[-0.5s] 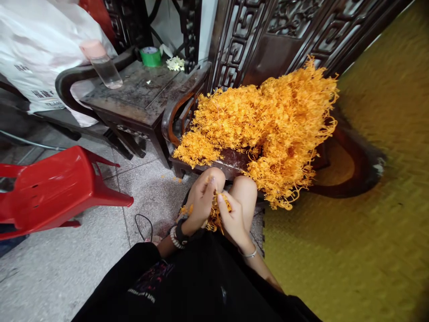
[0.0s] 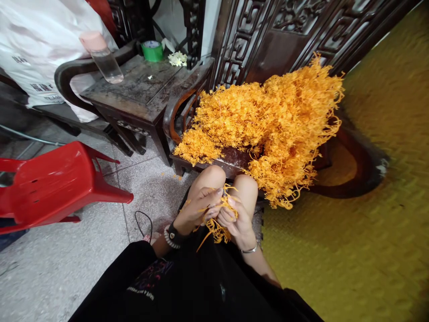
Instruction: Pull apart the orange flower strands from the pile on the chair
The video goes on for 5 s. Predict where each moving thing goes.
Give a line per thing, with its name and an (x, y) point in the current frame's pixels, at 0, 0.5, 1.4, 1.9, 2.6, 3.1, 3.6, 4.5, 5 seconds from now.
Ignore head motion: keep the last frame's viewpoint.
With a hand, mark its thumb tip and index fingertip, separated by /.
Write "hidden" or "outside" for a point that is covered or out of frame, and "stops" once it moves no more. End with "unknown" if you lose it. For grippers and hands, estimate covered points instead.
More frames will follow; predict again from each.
orange plastic flower strand: (219, 224) (212, 227) (185, 203) (195, 181) (192, 210) (236, 181) (226, 193) (220, 215) (217, 210)
left hand: (221, 189)/(213, 207) (210, 179)/(201, 199) (169, 167)/(166, 177) (173, 166)/(172, 166) (168, 156)/(170, 177) (135, 286)/(182, 233) (215, 179)/(223, 174) (225, 191)/(232, 191) (221, 193)/(225, 191)
right hand: (228, 197)/(232, 218) (239, 183)/(239, 200) (191, 144)/(193, 132) (194, 141)/(190, 132) unknown

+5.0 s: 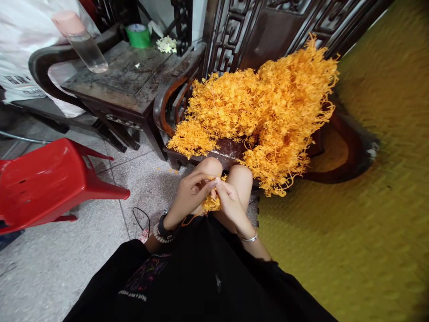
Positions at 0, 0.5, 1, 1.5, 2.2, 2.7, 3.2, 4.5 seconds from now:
orange plastic flower strand: (212, 200) (214, 209) (229, 215) (217, 201) (211, 201) (210, 211) (235, 212) (231, 207)
left hand: (216, 182)/(219, 181) (213, 182)/(213, 184) (195, 170)/(194, 183) (203, 171)/(205, 179) (214, 182)/(211, 189) (207, 181)/(201, 200) (192, 168)/(187, 190) (235, 210)/(232, 204)
right hand: (217, 179)/(214, 198) (221, 187)/(225, 202) (253, 180)/(248, 197) (229, 186)/(228, 187) (213, 188)/(217, 196) (209, 191)/(212, 201) (242, 179)/(243, 196) (236, 181)/(223, 182)

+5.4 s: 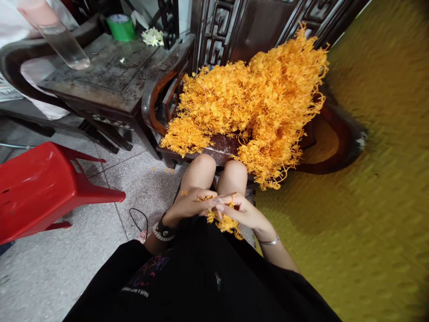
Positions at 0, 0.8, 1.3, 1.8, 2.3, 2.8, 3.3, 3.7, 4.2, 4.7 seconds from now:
orange plastic flower strand: (225, 220) (219, 211) (219, 222) (221, 223) (223, 220) (235, 234) (233, 213) (227, 196) (224, 196) (223, 195)
left hand: (221, 201)/(211, 211) (206, 194)/(212, 195) (217, 201)/(204, 211) (205, 188)/(206, 203) (213, 196)/(203, 208) (198, 179)/(193, 192) (182, 124)/(179, 125) (175, 126)/(175, 123) (185, 126)/(181, 125) (231, 207)/(238, 187)
right hand: (216, 207)/(217, 219) (223, 189)/(221, 190) (213, 202)/(216, 208) (228, 193)/(230, 206) (209, 211)/(207, 209) (237, 200)/(239, 213) (247, 181)/(241, 196) (249, 170)/(236, 178) (244, 171)/(234, 176) (236, 181)/(229, 190)

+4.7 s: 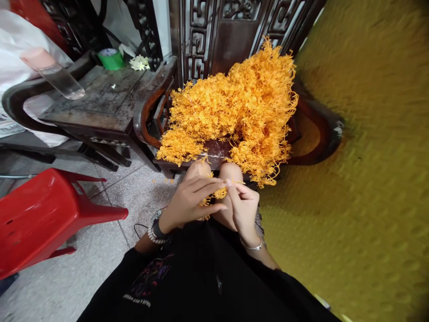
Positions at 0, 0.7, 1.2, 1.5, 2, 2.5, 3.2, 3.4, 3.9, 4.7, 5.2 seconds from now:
orange plastic flower strand: (216, 197) (217, 214) (222, 223) (223, 225) (217, 221) (218, 233) (214, 211) (211, 208) (212, 210) (216, 210) (210, 209)
left hand: (224, 207)/(228, 186) (216, 184)/(219, 191) (216, 180)/(213, 203) unknown
right hand: (226, 182)/(221, 191) (224, 190)/(228, 204) (227, 193)/(230, 211) (231, 195)/(236, 216) (235, 190)/(223, 202) (211, 208)/(220, 227) (226, 181)/(218, 195) (224, 181)/(216, 194) (219, 182)/(215, 202) (225, 179)/(225, 201) (204, 192)/(206, 196)

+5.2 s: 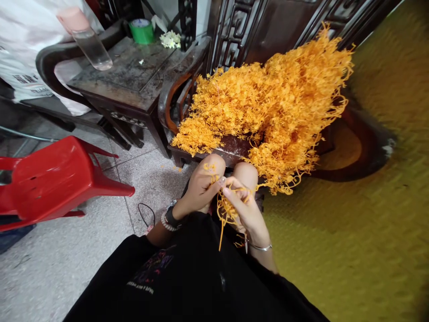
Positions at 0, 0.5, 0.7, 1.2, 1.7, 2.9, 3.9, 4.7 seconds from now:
orange plastic flower strand: (227, 207) (231, 221) (230, 223) (232, 194) (229, 188) (220, 182) (235, 213) (244, 194)
left hand: (223, 179)/(210, 194) (221, 177)/(210, 195) (208, 164)/(203, 186) (223, 191)/(224, 193) (234, 191)/(223, 186) (219, 179)/(218, 187) (201, 156)/(196, 172) (196, 122)/(197, 116)
right hand: (225, 189)/(225, 193) (231, 199)/(232, 213) (231, 197)/(233, 213) (253, 184)/(229, 185) (249, 178)/(229, 182) (219, 179)/(216, 184) (240, 184)/(238, 202) (252, 170)/(247, 183)

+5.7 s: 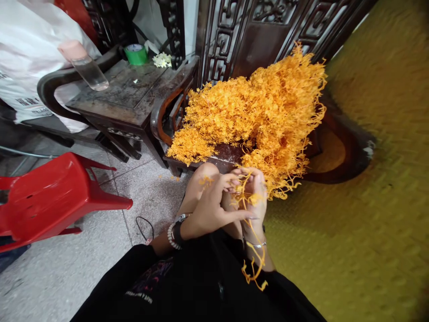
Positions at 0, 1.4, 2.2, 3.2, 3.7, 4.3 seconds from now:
orange plastic flower strand: (245, 197) (220, 221) (224, 208) (228, 196) (221, 193) (217, 189)
left hand: (253, 212)/(242, 182) (211, 185)/(206, 204) (185, 180)/(187, 185) (225, 198)/(223, 186) (227, 193)/(228, 188) (223, 190)/(219, 196)

